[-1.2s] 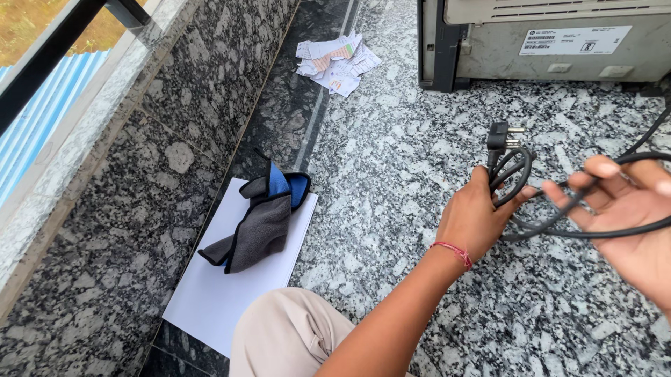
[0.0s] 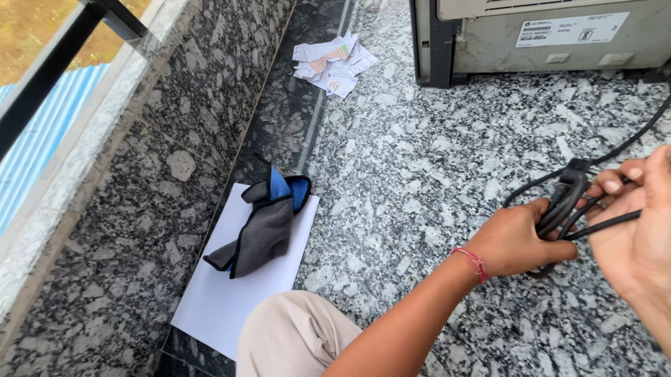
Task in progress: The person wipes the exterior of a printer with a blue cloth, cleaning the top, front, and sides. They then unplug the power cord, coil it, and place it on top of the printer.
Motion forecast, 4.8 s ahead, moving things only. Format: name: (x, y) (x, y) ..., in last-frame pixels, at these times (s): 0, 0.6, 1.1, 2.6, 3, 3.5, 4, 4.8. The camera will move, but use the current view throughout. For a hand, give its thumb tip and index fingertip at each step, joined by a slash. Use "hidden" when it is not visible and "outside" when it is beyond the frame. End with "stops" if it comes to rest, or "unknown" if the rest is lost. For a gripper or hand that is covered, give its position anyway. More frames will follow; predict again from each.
black power cord: (566, 204) (556, 167) (527, 186) (629, 108) (633, 114) (632, 78) (538, 63) outside
gray printer: (540, 37) (540, 37) (540, 37) (540, 37) (540, 37) outside outside outside
left hand: (575, 257)/(546, 238) (548, 212)/(527, 197) (542, 205)/(524, 209) (625, 140)/(600, 98) (616, 141)/(603, 100) (612, 78)/outside (523, 74)/outside outside
right hand: outside/(632, 181) (645, 164)/(610, 154) (591, 192)/(619, 186) outside outside outside outside outside

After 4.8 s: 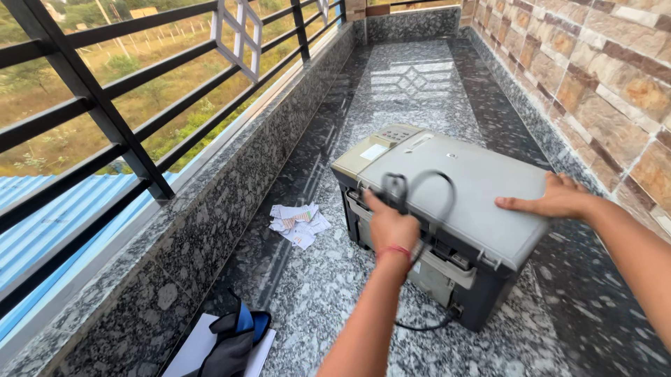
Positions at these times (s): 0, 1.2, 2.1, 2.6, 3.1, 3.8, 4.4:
black power cord: (414, 209) (445, 214) (432, 220) (441, 238) (437, 236) (399, 220) (409, 217)
gray printer: (446, 213) (475, 215) (468, 225) (478, 235) (475, 232) (469, 242) (468, 243)
left hand: (405, 221)/(364, 193) (441, 212)/(397, 194) (436, 213)/(422, 181) (453, 236)/(435, 200) (451, 240)/(435, 196) (408, 225)/(398, 192) (428, 217)/(407, 193)
right hand: (508, 206)/(552, 182) (534, 205)/(599, 203) (504, 250)/(577, 263) (539, 219)/(544, 244) (534, 220)/(518, 229) (493, 246)/(486, 260) (538, 201)/(529, 216)

